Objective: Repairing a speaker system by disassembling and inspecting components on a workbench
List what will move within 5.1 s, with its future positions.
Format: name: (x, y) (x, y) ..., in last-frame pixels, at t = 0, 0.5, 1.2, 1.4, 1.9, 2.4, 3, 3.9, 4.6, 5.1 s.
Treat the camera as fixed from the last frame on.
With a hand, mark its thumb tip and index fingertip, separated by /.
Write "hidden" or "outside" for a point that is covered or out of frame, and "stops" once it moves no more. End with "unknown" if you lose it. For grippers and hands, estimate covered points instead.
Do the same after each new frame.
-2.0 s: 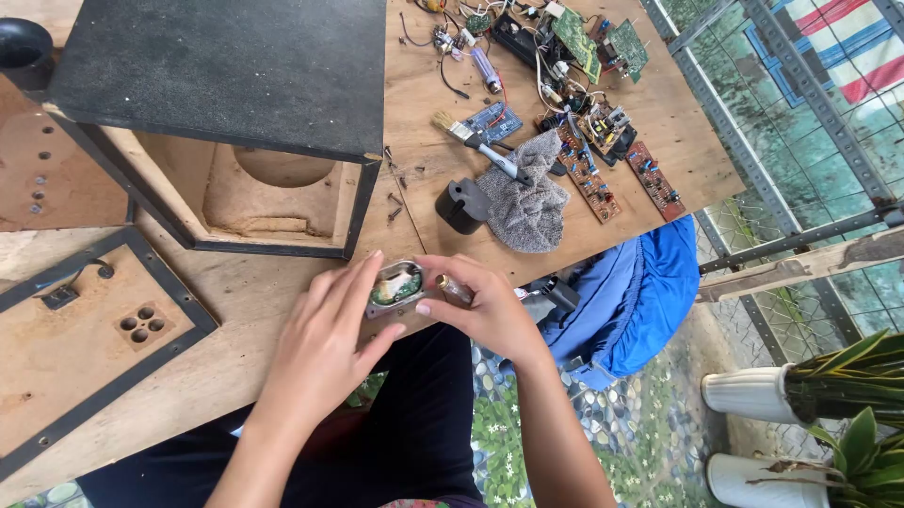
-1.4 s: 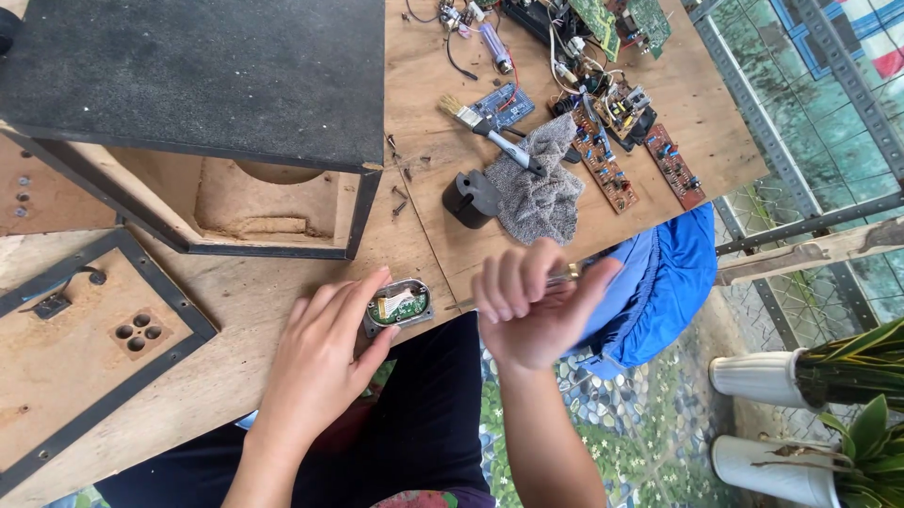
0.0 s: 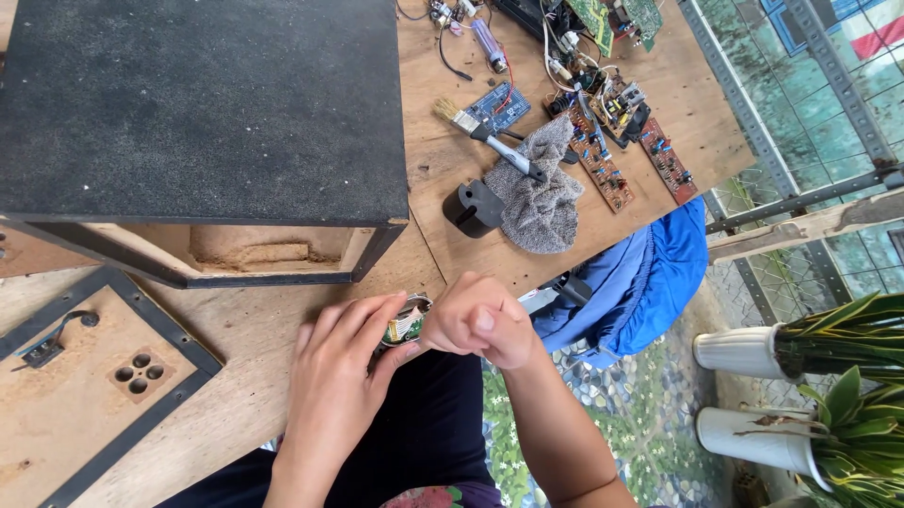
clear tester screwdriver with brass cap: hidden hidden (478, 303) (490, 323) (470, 308) hidden hidden hidden (458, 307) (467, 318)
left hand: (414, 347)/(405, 299) (399, 350)/(404, 297) (414, 347)/(402, 296) (414, 348)/(403, 298) (417, 347)/(405, 299) (416, 348)/(407, 300) (418, 348)/(403, 300) (407, 341)/(389, 295) stops
right hand: (471, 316)/(487, 343) (429, 354)/(443, 384) (496, 287)/(472, 296) (518, 300)/(489, 345) (442, 316)/(505, 300) (481, 322)/(475, 326) (429, 347)/(461, 321) (419, 321)/(454, 304) (428, 292)/(422, 284) (411, 316)/(424, 318)

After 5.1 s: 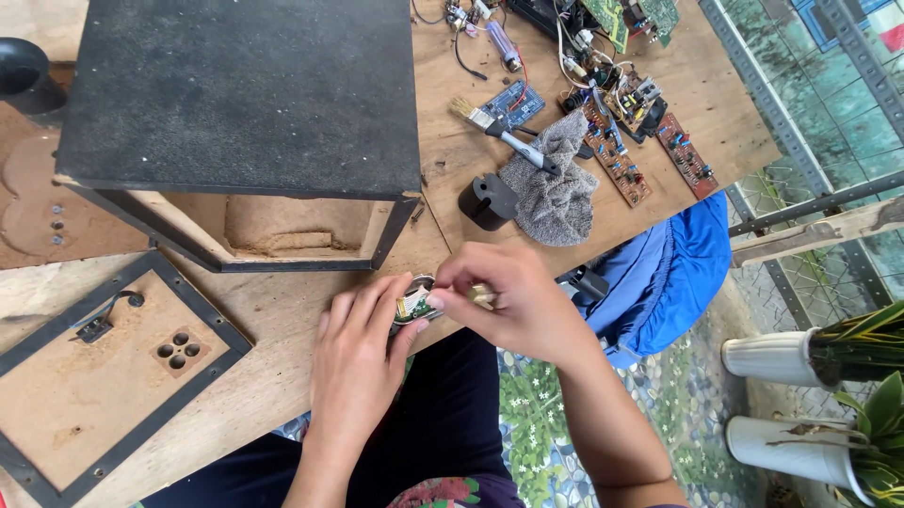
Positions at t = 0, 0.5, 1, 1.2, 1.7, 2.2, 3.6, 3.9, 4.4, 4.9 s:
clear tester screwdriver with brass cap: (482, 296) (447, 305) (432, 308) (434, 307) (432, 305) (433, 306) (449, 309) (447, 311) (452, 312) (457, 323)
right hand: (429, 294)/(441, 296) (450, 308)/(452, 299) (434, 312)/(447, 293) (442, 317)/(451, 296) (431, 315)/(449, 296) (439, 313)/(452, 296) (441, 319)/(444, 300) (444, 317)/(461, 310) (455, 311)/(441, 309) (436, 310)/(444, 308)

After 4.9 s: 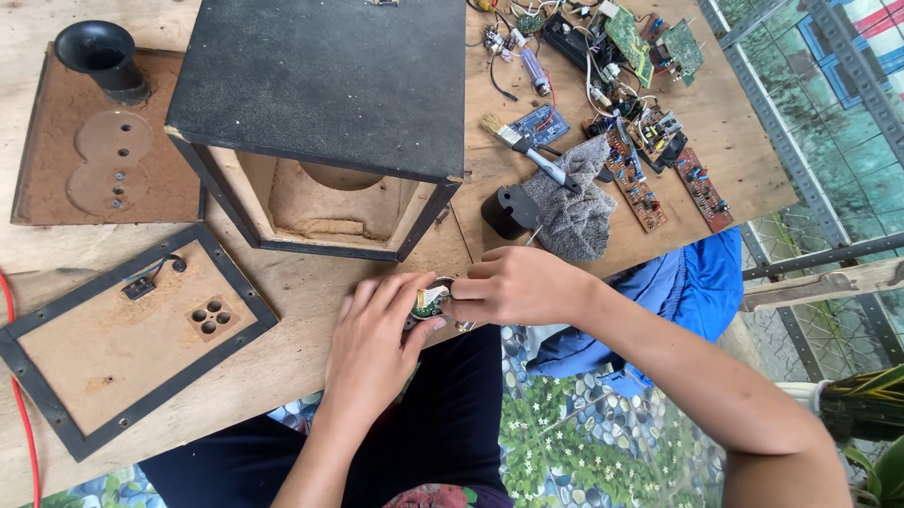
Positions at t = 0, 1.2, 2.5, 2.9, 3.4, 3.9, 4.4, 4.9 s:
oval silver housing with green circuit board: (432, 301) (433, 310) (486, 293) (479, 292) (474, 298) (462, 316) (459, 300) (458, 294)
clear tester screwdriver with brass cap: (470, 319) (486, 309) (502, 284) (497, 283) (492, 293) (485, 321) (481, 290) (482, 288)
left hand: (441, 321)/(433, 275) (434, 340)/(409, 278) (482, 294)/(479, 291) (470, 293)/(468, 294) (463, 303)/(462, 305) (445, 325)/(438, 342) (448, 298)/(448, 296) (449, 291)/(448, 293)
right hand: (452, 305)/(459, 304) (449, 357)/(437, 274) (495, 290)/(464, 291) (489, 288)/(461, 291) (485, 297)/(455, 287) (473, 333)/(447, 295) (470, 291)/(436, 273) (470, 289)/(437, 272)

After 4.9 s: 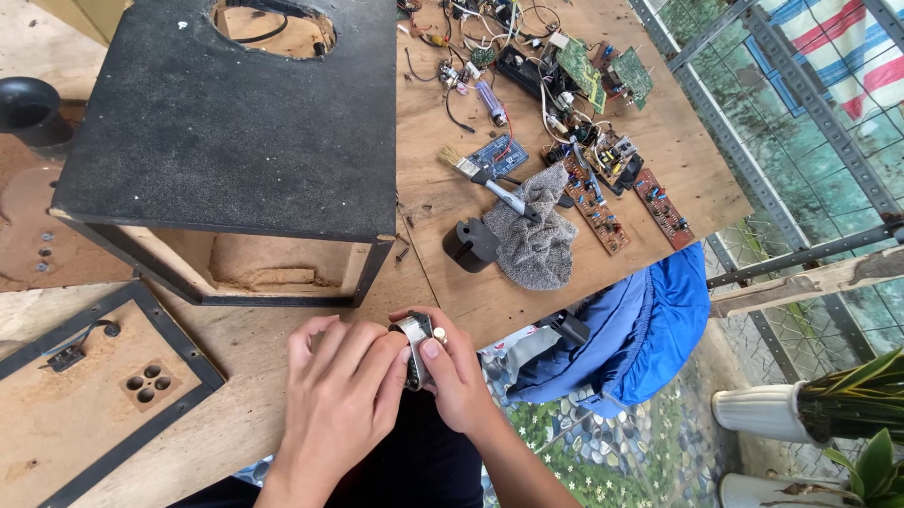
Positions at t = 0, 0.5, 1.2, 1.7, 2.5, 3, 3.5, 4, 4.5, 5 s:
clear tester screwdriver with brass cap: (439, 336) (437, 342) (434, 349) (433, 355) (435, 346) (431, 345) (449, 332) (458, 333) (519, 322) (491, 322)
left hand: (402, 345)/(402, 347) (400, 354)/(397, 354) (397, 361)/(389, 371) (399, 371)/(395, 376) (397, 358)/(397, 355) (391, 351)/(391, 362) (375, 376)/(353, 332) (411, 374)/(377, 329) (407, 376)/(385, 327) (403, 375)/(387, 326)
right hand: (425, 340)/(394, 320) (419, 350)/(394, 320) (419, 361)/(396, 319) (419, 372)/(395, 322) (426, 359)/(395, 325) (418, 354)/(392, 326) (432, 344)/(408, 310) (451, 345)/(437, 296) (537, 316)/(503, 348) (500, 314)/(474, 341)

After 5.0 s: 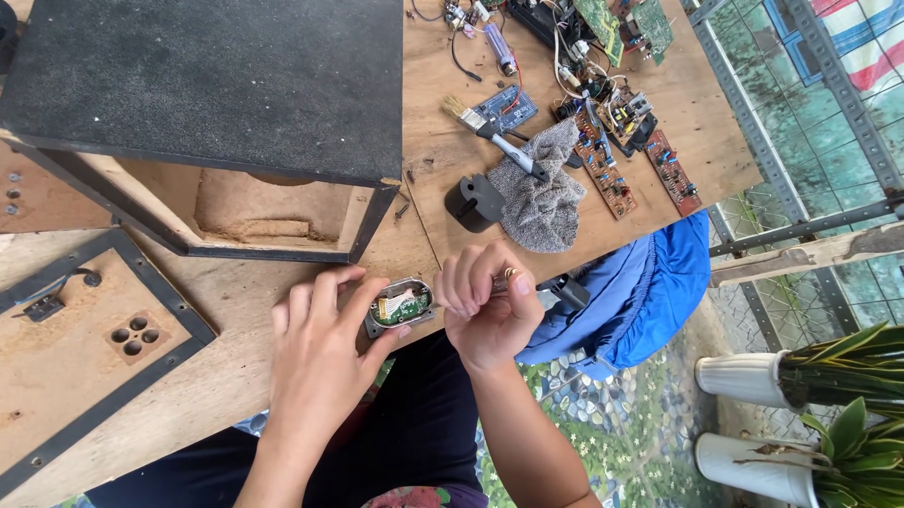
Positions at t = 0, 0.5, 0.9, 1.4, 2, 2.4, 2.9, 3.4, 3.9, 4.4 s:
clear tester screwdriver with brass cap: (497, 282) (487, 294) (475, 299) (462, 305) (423, 311) (414, 307) (411, 306) (480, 237) (426, 301) (448, 262)
left hand: (401, 335)/(385, 284) (400, 333)/(385, 285) (399, 334)/(383, 285) (401, 334)/(381, 289) (400, 333)/(377, 287) (397, 327)/(368, 282) stops
right hand: (508, 274)/(478, 301) (489, 294)/(469, 302) (483, 301)/(473, 327) (457, 311)/(490, 306) (423, 313)/(457, 302) (421, 306)/(451, 295) (425, 310)/(435, 302) (456, 242)/(462, 249) (413, 308)/(417, 292) (442, 256)/(434, 258)

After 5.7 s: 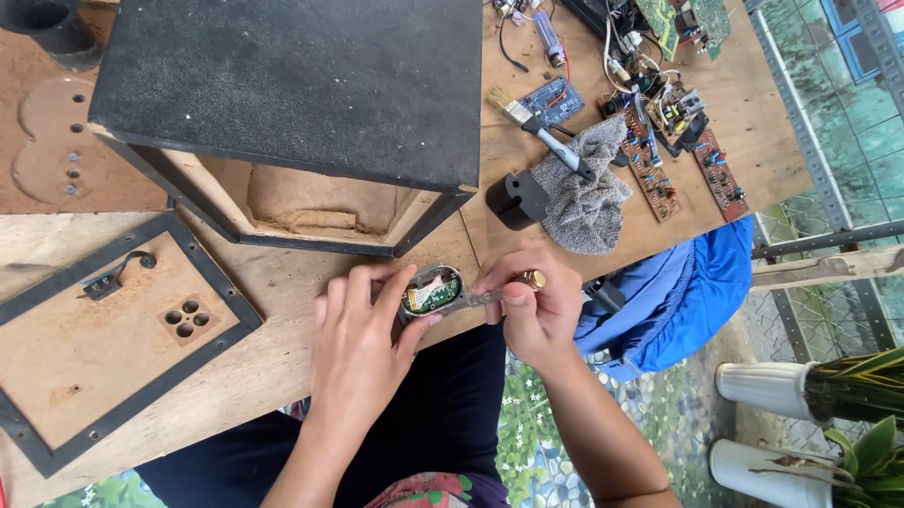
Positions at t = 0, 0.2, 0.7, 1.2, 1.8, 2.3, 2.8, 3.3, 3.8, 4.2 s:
oval silver housing with green circuit board: (432, 292) (433, 294) (428, 294) (425, 298) (423, 299) (422, 300) (419, 300) (412, 311) hidden hidden
clear tester screwdriver with brass cap: (501, 292) (489, 289) (478, 289) (470, 293) (470, 276) (476, 278) (464, 292) (454, 304) hidden hidden
left hand: (437, 318)/(410, 269) (437, 319)/(412, 271) (436, 319)/(413, 271) (436, 318)/(412, 272) (435, 320)/(414, 272) (438, 319)/(414, 272) (435, 319)/(413, 273) (424, 322)/(411, 271) (425, 322)/(411, 276) (417, 322)/(409, 273)
right hand: (516, 284)/(491, 285) (498, 288)/(476, 284) (480, 292)/(461, 286) (467, 304)/(450, 299) (457, 276)/(450, 289) (466, 276)/(443, 277) (442, 288)/(420, 283) (431, 300)/(402, 300) (428, 306)/(447, 343) (417, 311)/(446, 346)

